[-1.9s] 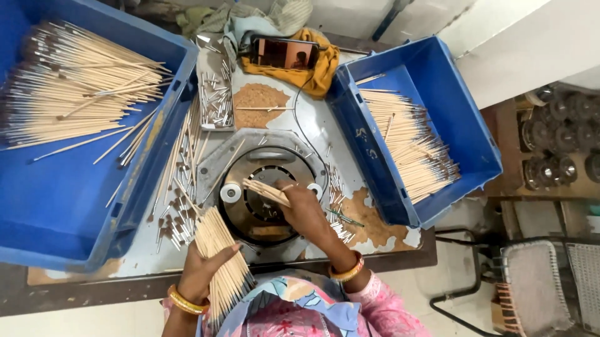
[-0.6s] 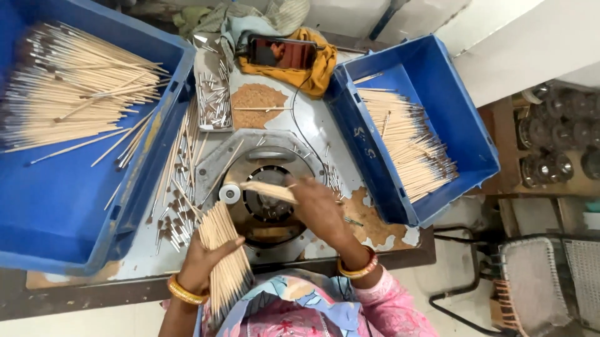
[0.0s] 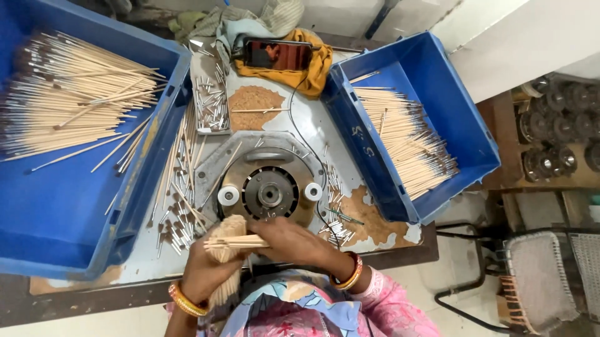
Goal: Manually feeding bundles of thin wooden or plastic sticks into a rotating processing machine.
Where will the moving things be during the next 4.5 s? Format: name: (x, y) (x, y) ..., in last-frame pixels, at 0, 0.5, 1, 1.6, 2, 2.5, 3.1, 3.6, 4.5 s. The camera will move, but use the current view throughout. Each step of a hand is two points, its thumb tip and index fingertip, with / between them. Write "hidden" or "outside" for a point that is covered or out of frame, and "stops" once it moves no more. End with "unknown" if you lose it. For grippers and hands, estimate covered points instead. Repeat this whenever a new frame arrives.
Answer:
large bundle of wooden paintbrushes: (225, 257) (217, 268) (224, 259) (224, 261) (229, 265) (224, 264) (215, 266) (225, 256) (224, 255)
small bunch of wooden paintbrushes: (244, 242) (262, 197) (280, 207) (258, 216) (265, 197) (248, 231) (259, 196) (295, 198) (277, 193)
left hand: (246, 251)/(241, 227) (224, 256)/(221, 244) (242, 247)/(237, 228) (240, 252)/(233, 232) (241, 250)/(236, 234) (244, 252)/(238, 228) (228, 256)/(219, 239) (243, 251)/(242, 229) (236, 244)/(230, 231)
right hand: (257, 240)/(253, 227) (280, 201)/(273, 185) (279, 221)/(281, 212) (263, 224)/(260, 207) (286, 204)/(277, 181) (264, 236)/(257, 220) (278, 200)/(272, 185) (289, 214)/(284, 204) (287, 204)/(283, 191)

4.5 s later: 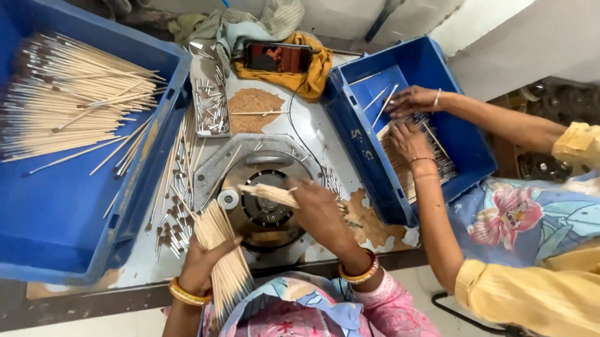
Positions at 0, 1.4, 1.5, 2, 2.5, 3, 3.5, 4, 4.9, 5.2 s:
large bundle of wooden paintbrushes: (224, 257) (229, 263) (230, 261) (217, 269) (224, 256) (224, 267) (240, 264) (221, 267) (238, 265) (240, 268)
small bunch of wooden paintbrushes: (277, 195) (250, 233) (252, 245) (260, 200) (281, 194) (266, 211) (255, 248) (264, 200) (278, 215) (279, 217)
left hand: (236, 246)/(230, 233) (247, 258)/(240, 235) (248, 257)/(245, 234) (226, 255)/(225, 245) (239, 249)/(234, 237) (237, 254)/(234, 237) (261, 263)/(261, 242) (231, 248)/(227, 238) (254, 261)/(246, 238) (256, 263)/(245, 240)
right hand: (287, 206)/(283, 193) (264, 238)/(255, 219) (270, 249)/(261, 234) (279, 204)/(271, 188) (288, 210)/(287, 196) (268, 219)/(265, 202) (265, 257)/(261, 241) (286, 200)/(279, 182) (265, 227)/(272, 227) (263, 228)/(271, 225)

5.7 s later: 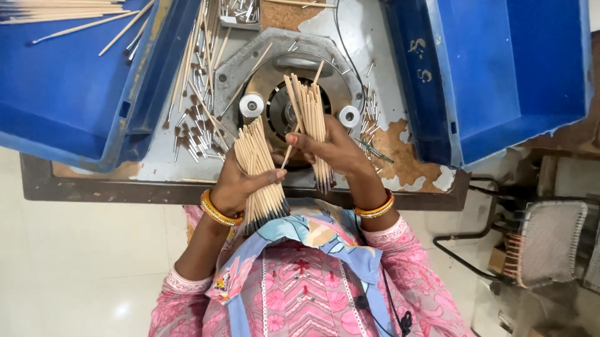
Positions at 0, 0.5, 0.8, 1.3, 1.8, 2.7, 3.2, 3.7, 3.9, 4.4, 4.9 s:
large bundle of wooden paintbrushes: (261, 176) (234, 163) (233, 177) (235, 181) (240, 182) (226, 176) (232, 155) (227, 173) (240, 164) (236, 165) (223, 178)
small bunch of wooden paintbrushes: (310, 129) (319, 144) (437, 100) (481, 107) stops
small bunch of wooden paintbrushes: hidden hidden hidden hidden hidden (311, 97) (311, 136) (297, 96) (257, 153) (334, 97) (286, 105)
left hand: (279, 176)/(269, 150) (247, 146)/(240, 138) (239, 161)/(237, 150) (246, 171)/(248, 160) (261, 185)/(259, 160) (235, 163)/(235, 153) (248, 145)/(240, 131) (237, 165)/(235, 155) (258, 163)/(252, 140) (252, 160)/(249, 145) (235, 166)/(234, 157)
right hand: (289, 141)/(297, 142) (300, 150)/(298, 145) (422, 116)/(423, 96) (454, 88)/(467, 78) (269, 164)/(272, 150) (295, 103)/(292, 98) (316, 145)/(321, 142) (296, 105)/(291, 100) (274, 158)/(271, 144) (327, 137)/(322, 127) (301, 110)/(299, 102)

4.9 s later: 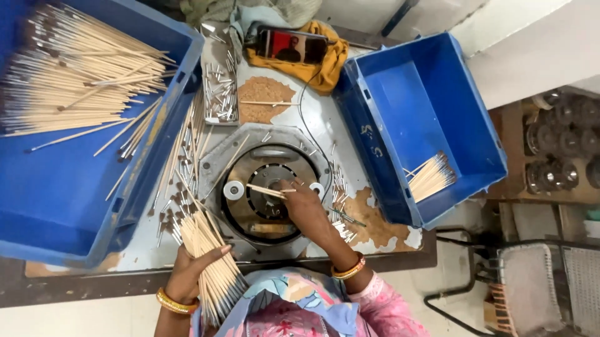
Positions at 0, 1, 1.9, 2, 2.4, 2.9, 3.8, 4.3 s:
large bundle of wooden paintbrushes: (212, 264) (219, 261) (222, 262) (231, 255) (213, 260) (233, 256) (227, 266) (208, 273)
small bunch of wooden paintbrushes: (270, 192) (287, 190) (277, 198) (243, 242) (270, 192) (248, 240) (274, 215) (272, 192)
left hand: (225, 250)/(223, 241) (229, 250)/(225, 240) (237, 256)/(230, 238) (248, 255)/(244, 234) (217, 245)/(218, 235) (247, 255)/(245, 233) (243, 256)/(243, 236) (220, 260)/(219, 249)
right hand: (283, 194)/(281, 188) (281, 196)/(278, 193) (280, 220)/(276, 214) (264, 247)/(263, 238) (292, 200)/(287, 185) (273, 244)/(270, 236) (286, 232)/(282, 216) (285, 203)/(283, 186)

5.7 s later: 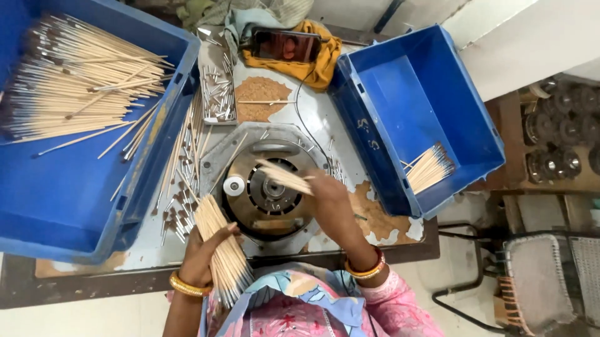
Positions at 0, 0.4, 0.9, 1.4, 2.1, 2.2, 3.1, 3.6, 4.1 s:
large bundle of wooden paintbrushes: (224, 249) (218, 258) (221, 254) (229, 254) (217, 267) (224, 262) (216, 264) (221, 256) (224, 259)
small bunch of wooden paintbrushes: (286, 178) (267, 185) (271, 183) (258, 214) (272, 188) (277, 195) (270, 186) (274, 185) (271, 201)
left hand: (234, 234)/(232, 229) (227, 246)/(225, 238) (224, 231)/(226, 227) (247, 252)/(241, 232) (229, 259)/(224, 247) (238, 255)/(230, 237) (224, 253)/(223, 243) (232, 239)/(233, 227) (238, 250)/(234, 231)
right hand: (305, 193)/(303, 184) (283, 194)/(278, 184) (298, 193)/(294, 187) (266, 228)/(260, 210) (285, 196)/(279, 181) (279, 207)/(272, 194) (284, 195)/(278, 182) (300, 186)/(295, 179) (280, 211)/(269, 196)

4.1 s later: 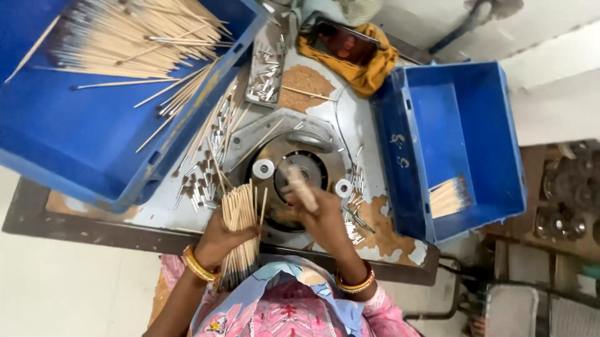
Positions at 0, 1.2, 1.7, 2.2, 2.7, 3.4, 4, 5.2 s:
small bunch of wooden paintbrushes: (301, 189) (309, 175) (294, 193) (297, 178) (297, 212) (274, 211) (295, 178) (305, 181)
left hand: (256, 229)/(254, 209) (248, 206)/(247, 201) (259, 230)/(258, 208) (239, 214)/(242, 208) (268, 229)/(268, 214) (264, 235)/(262, 210) (243, 225)/(242, 216) (245, 230)/(244, 221)
right hand: (308, 201)/(300, 184) (337, 188)/(336, 178) (303, 206)/(304, 189) (316, 192)/(315, 177) (307, 228)/(302, 218) (289, 220)/(290, 198) (314, 192)/(312, 174) (314, 190)/(313, 177)

